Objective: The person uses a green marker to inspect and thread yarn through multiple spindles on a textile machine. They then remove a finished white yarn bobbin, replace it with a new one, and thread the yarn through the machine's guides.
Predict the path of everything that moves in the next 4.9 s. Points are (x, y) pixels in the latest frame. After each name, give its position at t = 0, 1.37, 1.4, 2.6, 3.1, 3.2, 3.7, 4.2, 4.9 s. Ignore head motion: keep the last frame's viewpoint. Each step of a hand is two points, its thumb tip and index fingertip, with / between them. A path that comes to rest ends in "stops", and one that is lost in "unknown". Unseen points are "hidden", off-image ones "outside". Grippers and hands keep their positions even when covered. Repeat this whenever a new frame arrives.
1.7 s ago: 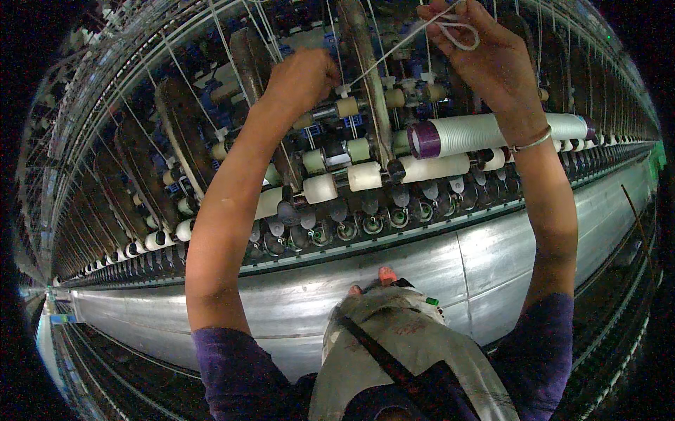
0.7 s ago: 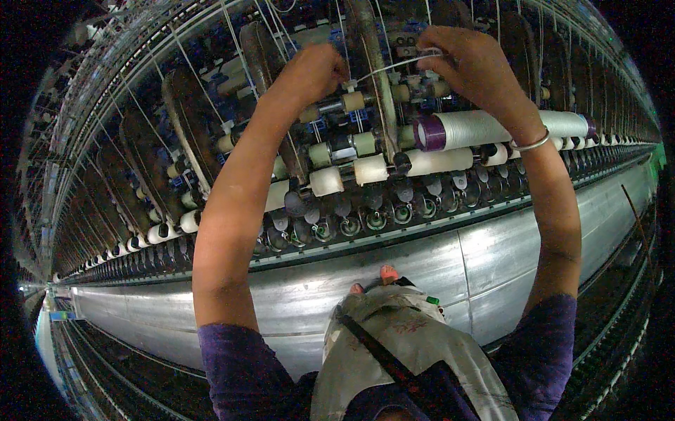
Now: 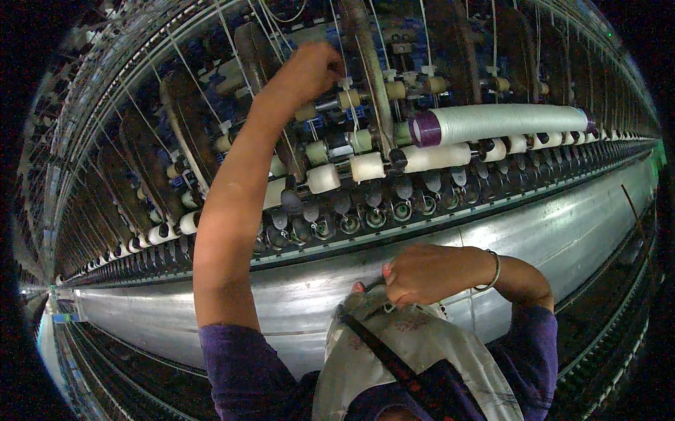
purple bobbin tube: (501, 120) (501, 120) (501, 120) (556, 122) (454, 180) (399, 223) (378, 378) (458, 374) (427, 376)
white roving winding: (506, 120) (506, 120) (506, 120) (561, 128) (457, 188) (401, 233) (384, 386) (462, 381) (428, 385)
left hand: (331, 80)/(340, 72) (334, 298)/(340, 297) (336, 308)/(341, 307) (478, 128)/(491, 88) (390, 265)/(382, 224) (376, 295)/(355, 258) (315, 344)/(348, 298) (453, 302)/(470, 282) (371, 322)/(391, 322)
right hand: (401, 306)/(409, 294) (364, 291)/(357, 269) (372, 286)/(365, 269) (436, 330)/(431, 331) (432, 351)/(432, 350) (433, 358)/(435, 356) (441, 386)/(442, 379) (475, 372)/(476, 371) (404, 321)/(397, 316)

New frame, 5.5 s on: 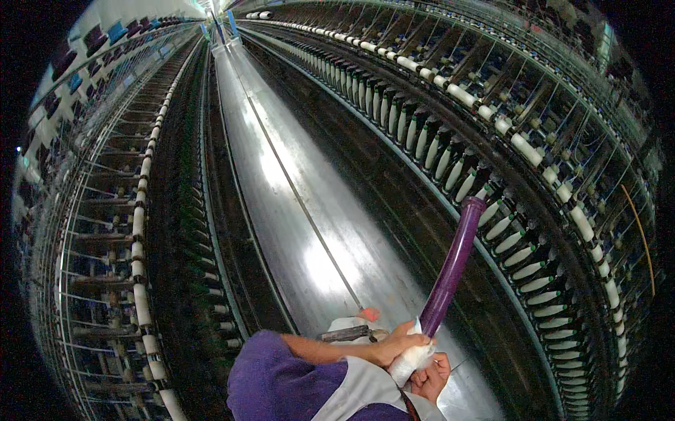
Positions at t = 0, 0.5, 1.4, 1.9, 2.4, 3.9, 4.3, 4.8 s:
purple bobbin tube: (443, 293) (464, 285) outside hidden hidden hidden hidden hidden
white roving winding: (410, 360) (401, 337) hidden hidden hidden hidden hidden hidden
left hand: (433, 329)/(434, 325) (415, 333)/(418, 325) unknown
right hand: (427, 361)/(430, 358) (487, 321)/(495, 305) outside outside unknown

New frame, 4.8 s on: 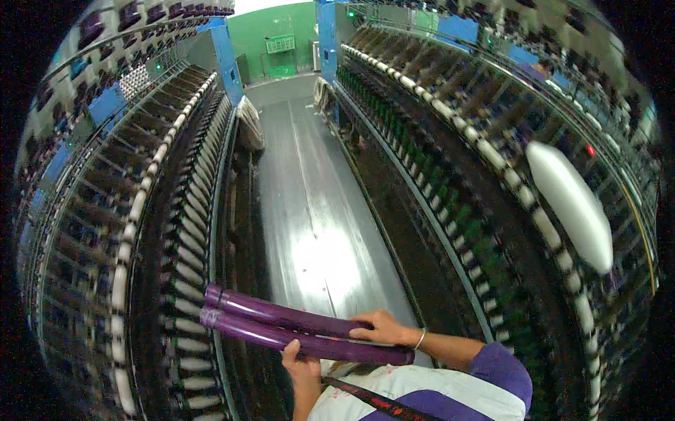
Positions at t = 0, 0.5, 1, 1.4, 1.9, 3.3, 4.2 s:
purple bobbin tube: (304, 344) (298, 154) (272, 97) (294, 76) (271, 71) (274, 44) hidden
purple bobbin tube: (301, 321) (288, 77) (267, 54) (286, 43) (278, 43) (282, 27) hidden
left hand: (296, 340)/(288, 312) (305, 144)/(296, 148) (284, 92)/(273, 97) (303, 79)/(295, 79) (274, 71)/(275, 75) (276, 45)/(275, 46) (313, 37)/(314, 38)
right hand: (353, 334)/(351, 323) (326, 176)/(321, 175) (290, 99)/(284, 106) (296, 79)/(295, 82) (280, 74)/(280, 78) (310, 70)/(310, 71) (314, 56)/(314, 57)

